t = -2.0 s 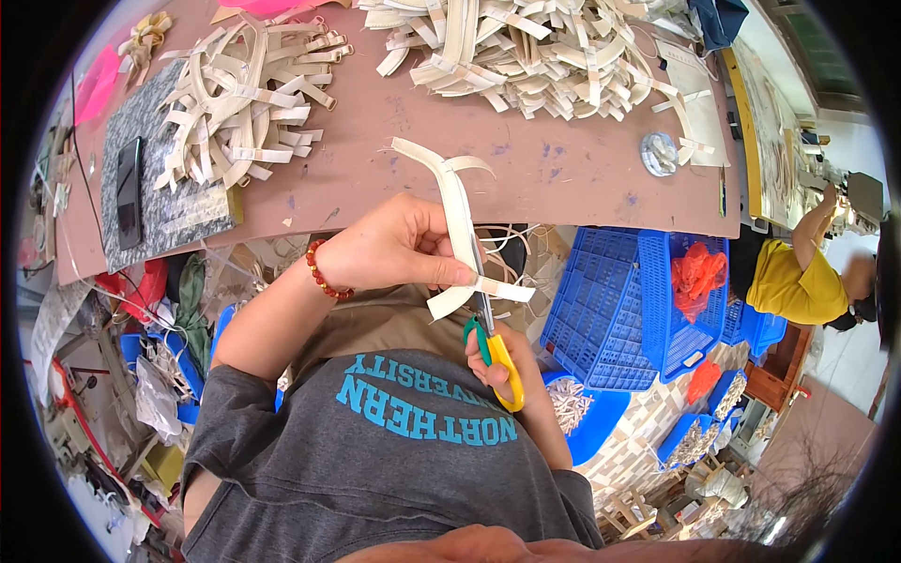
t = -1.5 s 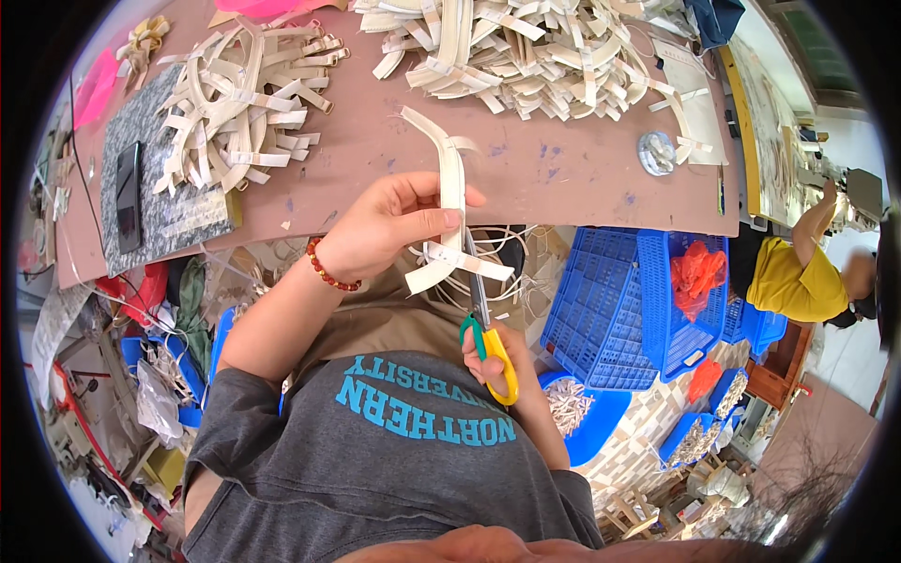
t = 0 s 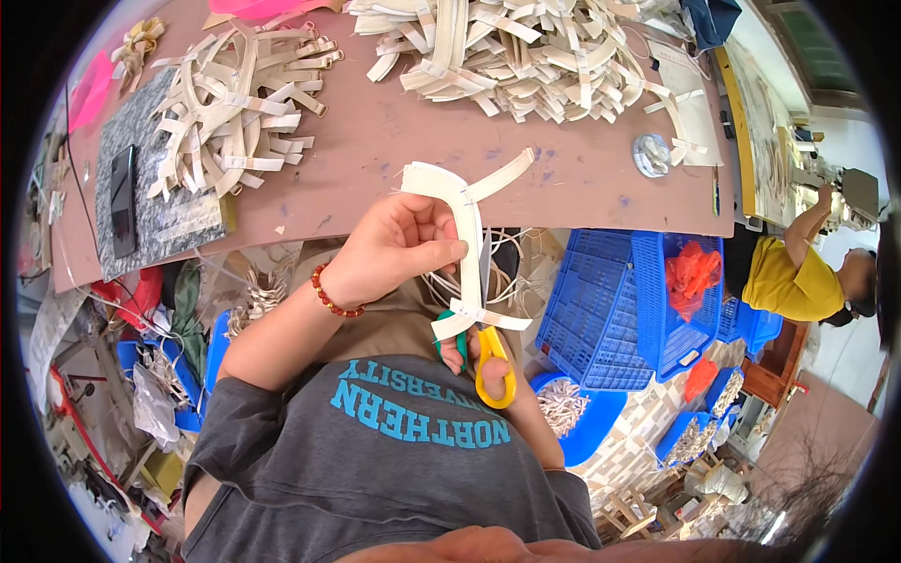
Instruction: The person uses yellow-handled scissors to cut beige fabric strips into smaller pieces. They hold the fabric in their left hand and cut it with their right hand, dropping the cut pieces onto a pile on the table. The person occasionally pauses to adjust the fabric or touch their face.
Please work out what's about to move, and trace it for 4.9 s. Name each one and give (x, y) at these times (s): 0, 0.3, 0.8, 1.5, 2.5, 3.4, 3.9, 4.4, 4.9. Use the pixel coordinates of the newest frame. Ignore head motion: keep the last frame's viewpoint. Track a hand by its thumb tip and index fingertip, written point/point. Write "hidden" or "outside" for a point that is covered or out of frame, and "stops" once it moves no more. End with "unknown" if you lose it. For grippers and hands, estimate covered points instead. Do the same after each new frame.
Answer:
beige branched fabric strap: (469, 239) (468, 241) (463, 249) (459, 261) (433, 292) (446, 285) (448, 289) (441, 295) (438, 295)
left hand: (458, 251)/(464, 224) (456, 252)/(462, 225) (452, 227)/(461, 200) (455, 241)/(467, 212) (429, 284)/(417, 281) (456, 251)/(446, 204) (461, 258)/(446, 210) (455, 275)/(447, 226) (450, 275)/(444, 229)
right hand: (508, 371)/(443, 330) (507, 371)/(451, 328) (469, 360)/(457, 348) (483, 372)/(458, 356) (455, 374)/(473, 354) (488, 367)/(455, 348) (500, 374)/(458, 348) (476, 368)/(461, 349) (465, 356)/(462, 353)

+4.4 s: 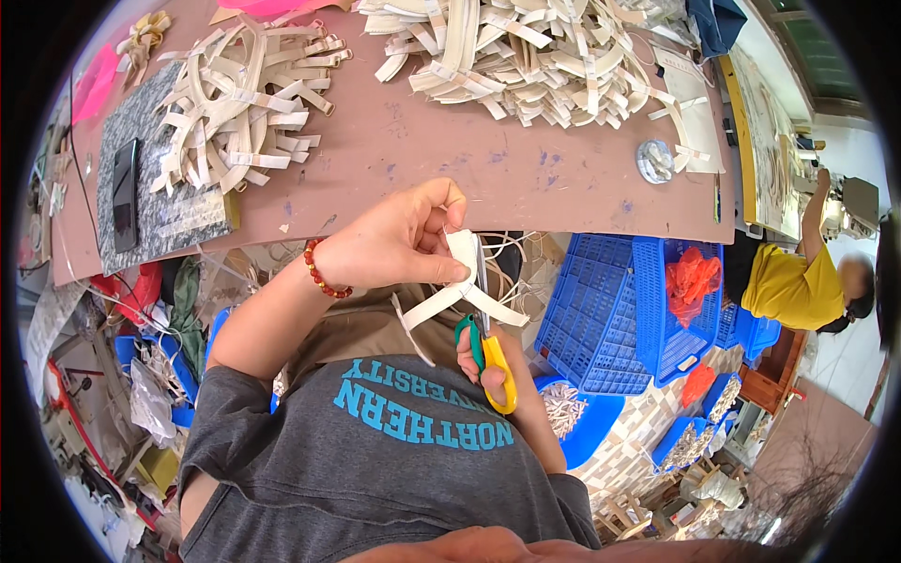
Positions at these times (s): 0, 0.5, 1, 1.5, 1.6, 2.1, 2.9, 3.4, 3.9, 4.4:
yellow and green handled scissors: (484, 332) (482, 330) (524, 315) (497, 310) (497, 306) (493, 319) (491, 324) (494, 329) (496, 336) (492, 338)
beige branched fabric strap: (446, 297) (443, 297) (223, 71) hidden hidden hidden hidden hidden hidden hidden
beige branched fabric strap: (469, 38) (469, 38) (469, 38) (458, 43) (452, 48) (447, 169) (440, 185) (452, 190) stops
left hand: (461, 277)/(454, 228) (456, 278)/(451, 231) (209, 39)/(195, 1) (455, 94)/(440, 72) (448, 113)/(435, 90) (472, 204)/(471, 186) (475, 222)/(473, 194) (479, 230)/(478, 198) (478, 245)/(483, 217) (470, 230)/(481, 214)
right hand: (479, 371)/(464, 351) (468, 358)/(465, 355) (522, 342)/(497, 336) (486, 330)/(477, 335) (485, 328)/(476, 331) (503, 362)/(463, 333) (502, 374)/(461, 335) (517, 380)/(465, 345) (520, 385)/(467, 357) (505, 382)/(471, 362)

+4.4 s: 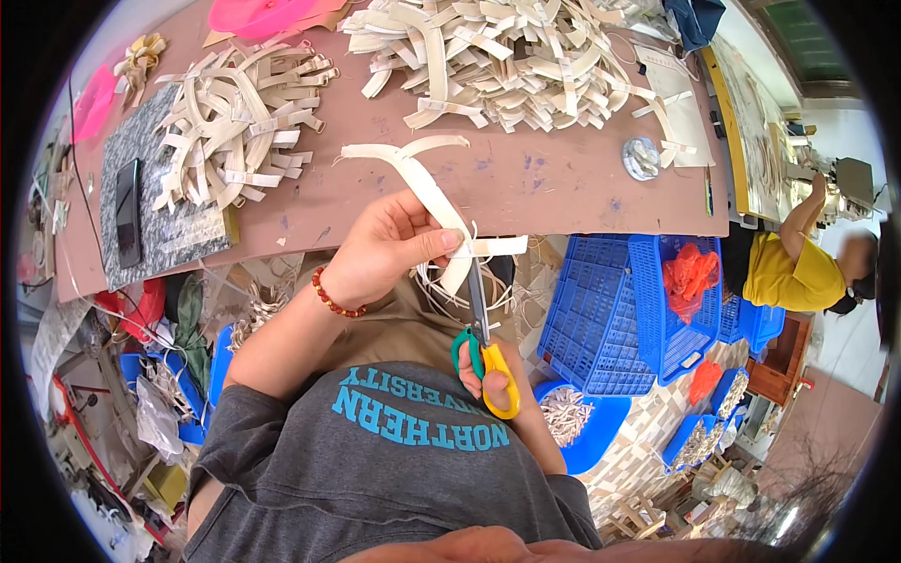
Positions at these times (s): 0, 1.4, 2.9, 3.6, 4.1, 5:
beige branched fabric strap: (435, 197) (447, 212) (460, 215) (464, 233) (466, 247) (462, 259)
left hand: (454, 235)/(464, 218) (463, 270)/(473, 247) (460, 243)/(479, 221) (464, 258)/(481, 226) (463, 265)/(480, 232) (455, 241)/(463, 215)
right hand: (497, 381)/(466, 365) (503, 389)/(458, 359) (507, 374)/(455, 355) (489, 367)/(454, 344) (488, 372)/(450, 338) (471, 368)/(462, 359)

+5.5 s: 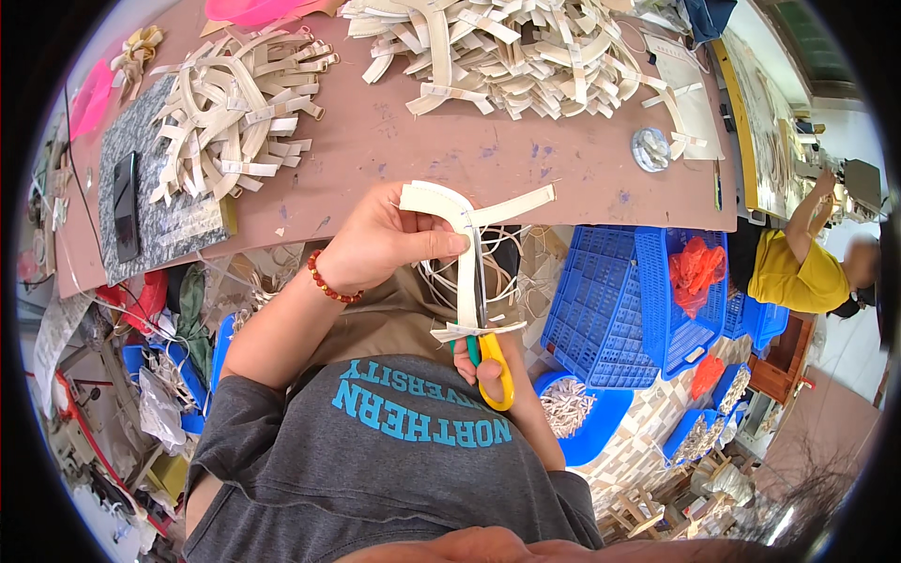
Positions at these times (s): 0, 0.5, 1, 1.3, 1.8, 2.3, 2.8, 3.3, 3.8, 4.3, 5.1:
yellow and green handled scissors: (483, 332) (482, 332) (480, 333) (479, 335) (483, 334) (485, 335) (488, 338) (491, 329) (485, 327) (475, 328) (513, 306)
beige branched fabric strap: (466, 260) (456, 263) (450, 273) (447, 277) (459, 277) (458, 282) (452, 288) (472, 253) (458, 239) (426, 214) (406, 222)
left hand: (459, 243)/(470, 217) (449, 241)/(468, 216) (431, 251)/(430, 245) (433, 260)/(428, 253) (444, 259)/(440, 252) (445, 264)/(441, 257) (444, 271)/(437, 264) (457, 225)/(465, 179) (440, 207)/(442, 194) (425, 191)/(448, 177) (409, 191)/(427, 178)
right hand: (475, 363)/(461, 353) (459, 366)/(465, 349) (457, 365)/(467, 347) (467, 369)/(460, 355) (471, 367)/(460, 354) (474, 369)/(463, 354) (461, 372)/(475, 346) (469, 356)/(469, 336) (508, 374)/(462, 344) (462, 368)/(461, 346) (510, 339)/(480, 317)

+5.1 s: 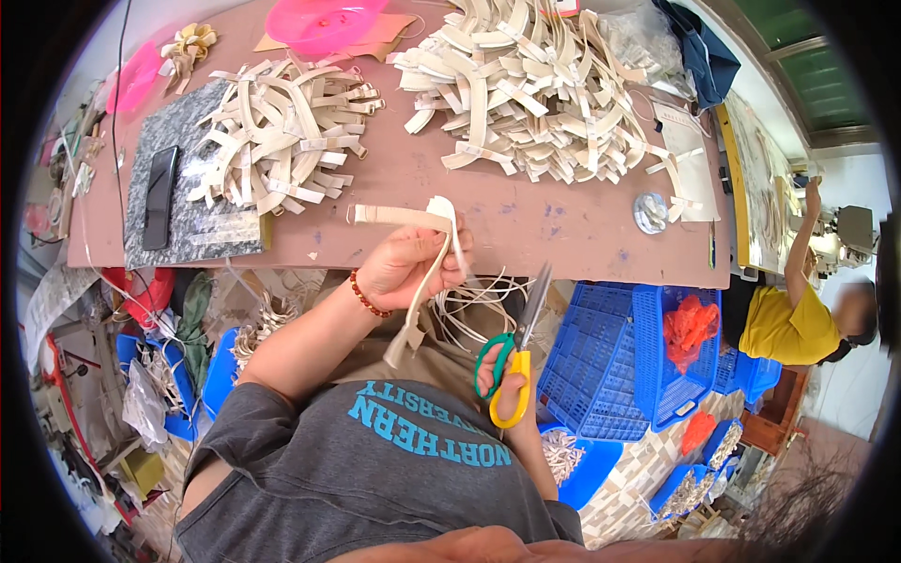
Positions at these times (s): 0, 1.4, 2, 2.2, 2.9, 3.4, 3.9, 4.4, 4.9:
yellow and green handled scissors: (518, 348) (485, 361) (492, 352) (490, 352) (493, 353) (497, 355) (495, 363) stops
beige branched fabric strap: (436, 263) (457, 286) (472, 307) (470, 303) (473, 323) (473, 328) (457, 326) (449, 328) (447, 331)
left hand: (443, 236)/(457, 227) (459, 260)/(465, 243) (471, 284)/(478, 261) (471, 272)/(476, 256) (488, 302)/(481, 265) (489, 305)/(480, 265) (482, 309)/(476, 269) (470, 319)/(470, 275) (466, 323)/(471, 279)
right hand: (514, 376)/(486, 357) (474, 392)/(465, 378) (481, 382)/(471, 364) (484, 382)/(468, 362) (515, 398)/(459, 358) (521, 404)/(464, 363) (513, 386)/(470, 376) (487, 383)/(480, 383) (476, 388)/(480, 381)

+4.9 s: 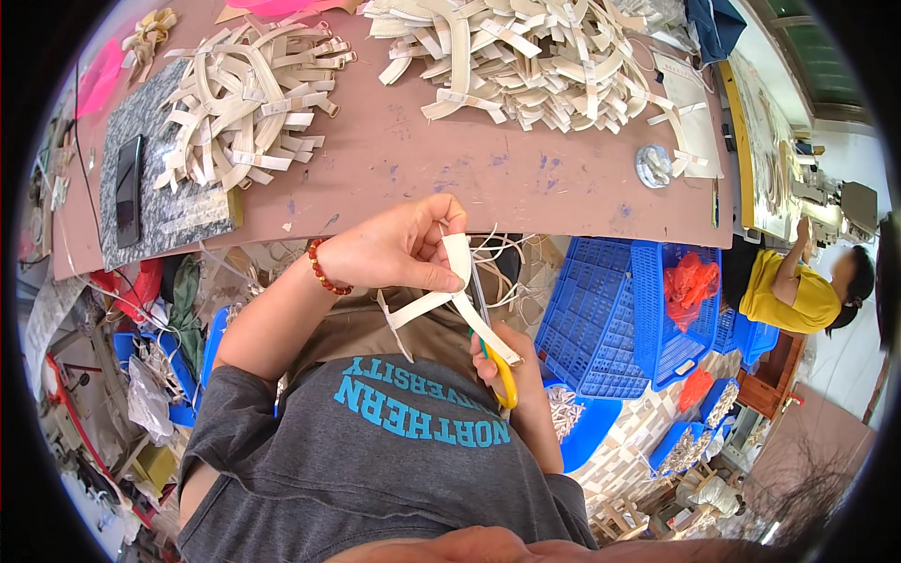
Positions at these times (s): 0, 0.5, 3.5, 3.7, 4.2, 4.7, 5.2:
yellow and green handled scissors: (489, 334) (522, 311) (571, 175) stops
beige branched fabric strap: (435, 300) (405, 247) hidden hidden hidden hidden hidden
left hand: (456, 291)/(460, 241) (424, 196)/(432, 212) (253, 76)/(246, 49) stops
right hand: (471, 359)/(475, 349) (512, 332)/(495, 321) (553, 172)/(573, 179) (554, 172)/(575, 179) (554, 174)/(575, 182) (550, 176)/(571, 185) (550, 176)/(571, 189)

